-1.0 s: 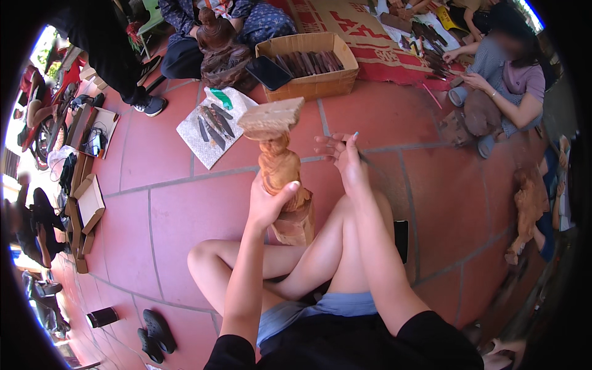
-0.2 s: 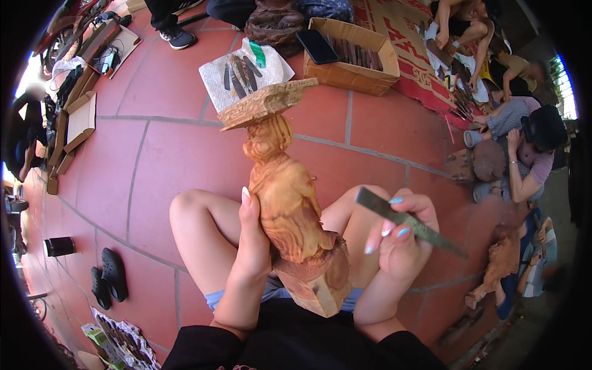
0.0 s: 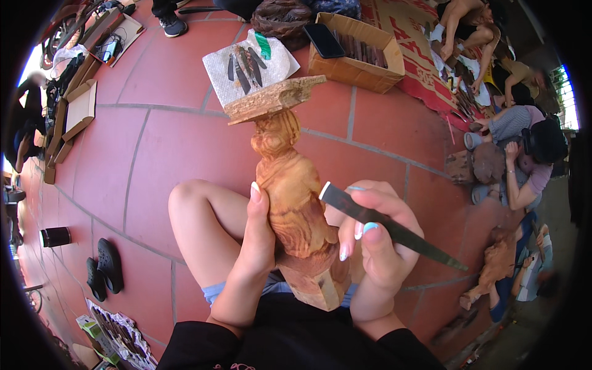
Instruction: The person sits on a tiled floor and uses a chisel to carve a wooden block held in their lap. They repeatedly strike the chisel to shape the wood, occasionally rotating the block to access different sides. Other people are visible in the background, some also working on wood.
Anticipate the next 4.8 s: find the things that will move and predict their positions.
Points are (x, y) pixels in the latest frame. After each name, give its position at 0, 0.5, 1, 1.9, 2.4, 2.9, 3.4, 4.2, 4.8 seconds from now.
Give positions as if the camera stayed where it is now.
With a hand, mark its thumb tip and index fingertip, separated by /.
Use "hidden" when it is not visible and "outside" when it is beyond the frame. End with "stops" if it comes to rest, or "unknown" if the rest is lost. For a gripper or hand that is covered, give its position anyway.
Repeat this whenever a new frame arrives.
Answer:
carved wooden figurine: (291, 196) (282, 189) (292, 193) (293, 192) (300, 194) (306, 192) (308, 195) (312, 197) (305, 193)
flat dark metal chisel: (390, 227) (361, 226) (352, 234) (337, 239) (352, 252) (346, 247) (361, 255) (354, 255) (346, 245)
left hand: (248, 182)/(296, 169) (257, 180)/(288, 172) (272, 178)/(302, 181) (269, 172)/(298, 177) (278, 173)/(301, 171) (283, 174)/(306, 170) (289, 175)/(305, 169) (301, 183)/(309, 172) (292, 184)/(304, 174)
right hand: (365, 230)/(355, 194) (330, 215)/(334, 208) (317, 212)/(317, 201) (310, 210)/(311, 205) (324, 220)/(326, 213) (323, 214)/(325, 207) (336, 222)/(336, 212) (330, 219)/(334, 208) (325, 218)/(327, 209)

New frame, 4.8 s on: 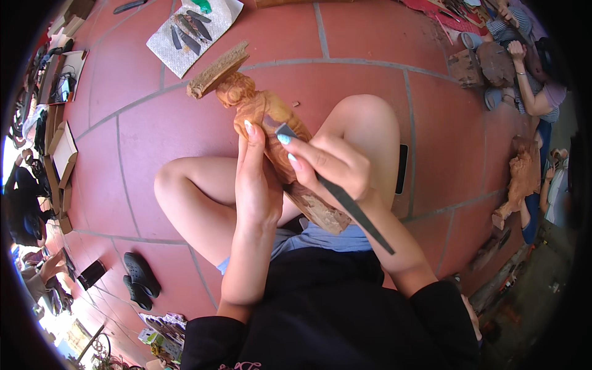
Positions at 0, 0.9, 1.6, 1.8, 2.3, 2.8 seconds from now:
flat dark metal chisel: (335, 190) (355, 209) (357, 196) (355, 195) (360, 186) (351, 191)
left hand: (250, 130)/(268, 113) (247, 126)/(270, 112) (243, 125)/(272, 112) (238, 127)/(269, 111) (234, 125)/(270, 109) (242, 125)/(272, 115)
right hand: (300, 160)/(295, 149) (309, 173)/(308, 164) (308, 162)/(308, 152) (310, 161)/(309, 152) (312, 155)/(307, 146) (304, 159)/(302, 150)

